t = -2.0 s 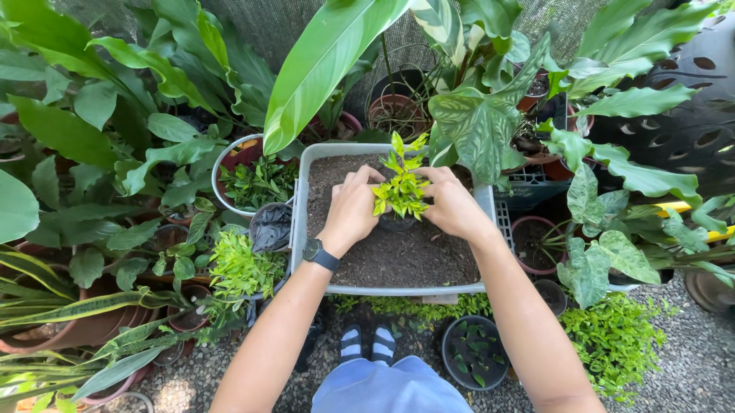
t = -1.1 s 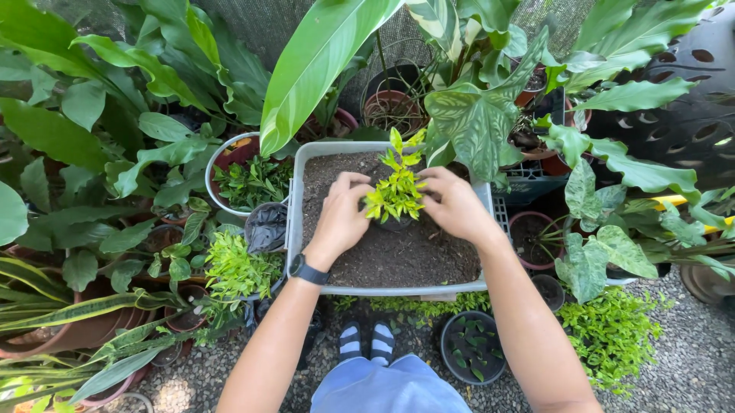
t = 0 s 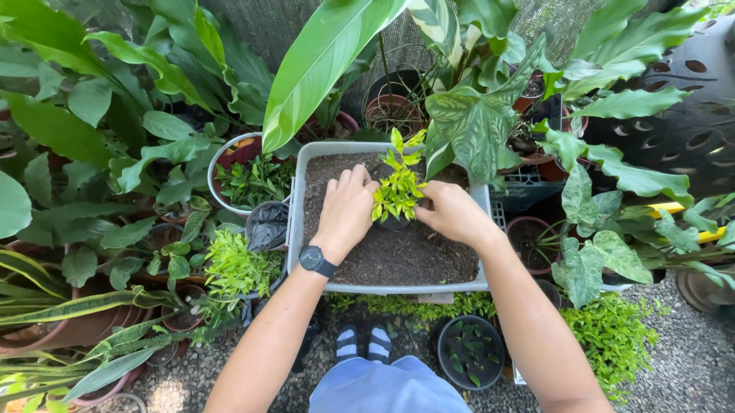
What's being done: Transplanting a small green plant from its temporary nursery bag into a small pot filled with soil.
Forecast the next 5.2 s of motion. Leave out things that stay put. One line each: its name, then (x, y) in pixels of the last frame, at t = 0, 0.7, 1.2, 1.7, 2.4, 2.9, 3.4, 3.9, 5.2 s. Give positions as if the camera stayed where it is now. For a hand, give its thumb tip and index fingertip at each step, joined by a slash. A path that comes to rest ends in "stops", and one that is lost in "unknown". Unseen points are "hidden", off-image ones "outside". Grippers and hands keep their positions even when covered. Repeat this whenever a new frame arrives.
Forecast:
left hand: (365, 201)/(374, 190) (361, 201)/(359, 191) (421, 221)/(402, 174) (405, 202)/(397, 177) (397, 211)/(399, 192) (385, 234)/(383, 172) (414, 228)/(406, 171) (412, 196)/(411, 181) (378, 205)/(383, 185)
right hand: (417, 210)/(417, 200) (411, 255)/(406, 245) (420, 286)/(401, 267) (438, 227)/(433, 216) (415, 184)/(390, 165) (442, 244)/(444, 235) (436, 275)/(426, 260) (418, 220)/(405, 202) (405, 283)/(387, 269)

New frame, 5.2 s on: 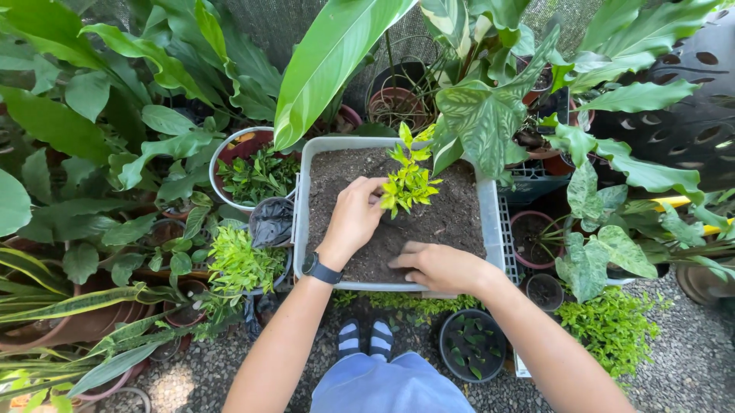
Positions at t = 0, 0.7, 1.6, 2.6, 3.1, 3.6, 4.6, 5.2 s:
small yellow-green plant in black nursery pot: (405, 195) (413, 193) (405, 193) (407, 193) (402, 190) (405, 192) (406, 193) (409, 179)
left hand: (382, 203)/(387, 182) (387, 192)/(407, 170) (375, 190)/(392, 166) (365, 203)/(372, 187) (359, 196)/(367, 187) (379, 203)/(383, 185) (390, 193)/(383, 180) (393, 182)/(392, 177)
right hand: (410, 281)/(391, 267) (445, 256)/(436, 251) (417, 165)/(401, 163) unknown

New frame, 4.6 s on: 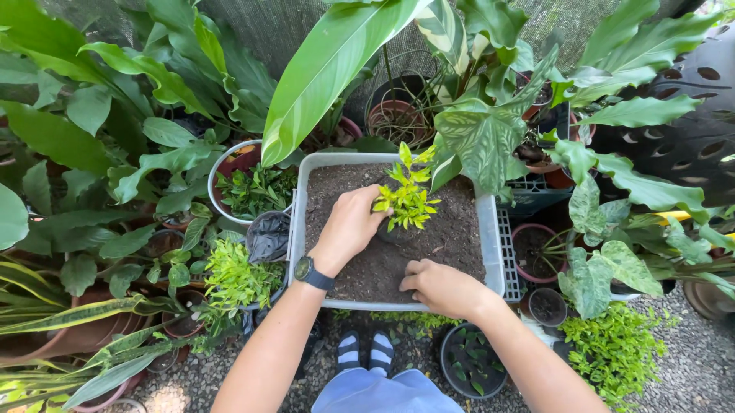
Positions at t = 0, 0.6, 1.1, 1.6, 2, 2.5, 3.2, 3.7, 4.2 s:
left hand: (388, 210)/(382, 197) (392, 199)/(391, 194) (386, 229)/(382, 198) (388, 230)/(388, 207) (386, 230)/(391, 206) (378, 224)/(389, 207) (378, 221)/(390, 208) (384, 224)/(376, 212) (385, 229)/(375, 218)
right hand: (417, 300)/(403, 292) (396, 246)/(382, 226) (416, 245)/(422, 218) (419, 230)/(413, 212) (419, 231)/(409, 211) (418, 231)/(407, 211) (416, 227)/(407, 210) (421, 223)/(415, 211) (422, 230)/(417, 222)

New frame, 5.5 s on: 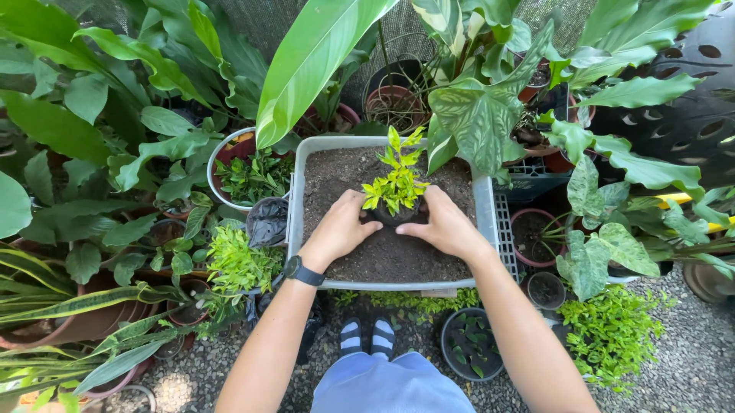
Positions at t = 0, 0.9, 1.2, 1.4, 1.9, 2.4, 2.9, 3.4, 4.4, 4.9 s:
small yellow-green plant in black nursery pot: (395, 196) (408, 193) (397, 194) (397, 200) (398, 200) (408, 193) (410, 188) (409, 197) (396, 200) (401, 197)
left hand: (375, 226)/(367, 199) (413, 226)/(390, 177) (399, 230)/(382, 174) (392, 239)/(371, 177) (392, 232)/(377, 168) (423, 224)/(407, 165) (417, 201)/(412, 180) (407, 206)/(402, 192) (353, 177)/(359, 171) (394, 188)/(388, 182)
right hand: (400, 233)/(413, 182) (387, 223)/(404, 177) (391, 232)/(417, 160) (403, 237)/(420, 165) (406, 236)/(416, 177) (399, 286)/(381, 268) (451, 277)/(441, 268) (425, 184)/(419, 176) (408, 283)/(378, 276) (399, 264)/(394, 258)

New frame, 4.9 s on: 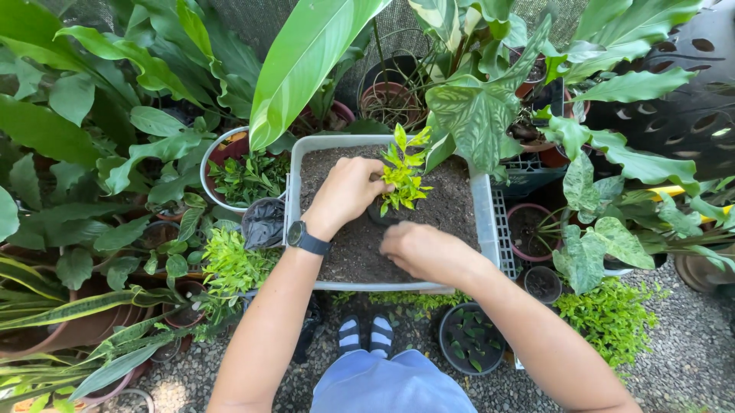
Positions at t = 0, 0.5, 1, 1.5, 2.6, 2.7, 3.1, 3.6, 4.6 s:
left hand: (389, 184)/(383, 178) (387, 177)/(381, 172) (378, 224)/(363, 199) (364, 207)/(357, 197) (378, 226)/(358, 182) (378, 231)/(362, 172) (386, 226)/(382, 171) (377, 221)/(375, 163) (406, 231)/(391, 177)
right hand: (395, 260)/(390, 255) (401, 243)/(401, 233) (420, 231)/(416, 220) (424, 212)/(427, 203) (420, 213)/(424, 183) (407, 226)/(420, 173) (389, 228)/(400, 175) (396, 231)/(399, 170) (425, 194)/(413, 179)

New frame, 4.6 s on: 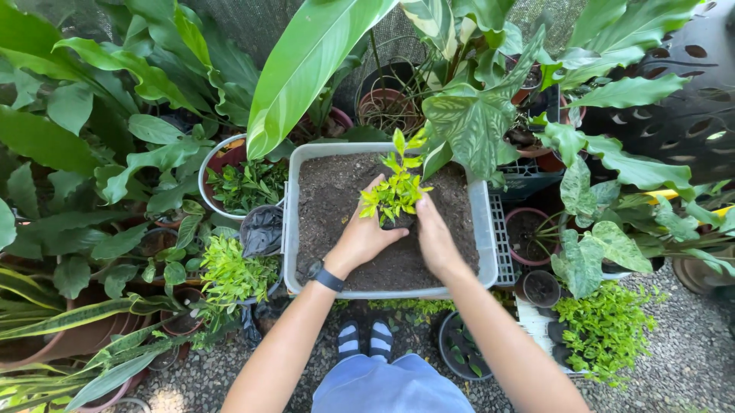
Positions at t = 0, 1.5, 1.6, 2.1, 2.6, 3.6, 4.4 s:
left hand: (405, 238)/(389, 184) (379, 235)/(372, 187) (381, 235)/(375, 188) (421, 217)/(382, 165) (404, 184)/(396, 181) (384, 238)/(365, 180) (383, 225)/(379, 178)
right hand: (423, 200)/(411, 186) (406, 262)/(401, 252) (399, 282)/(392, 272) (442, 272)/(434, 265) (415, 217)/(408, 204) (418, 243)/(416, 201) (390, 232)/(402, 186)

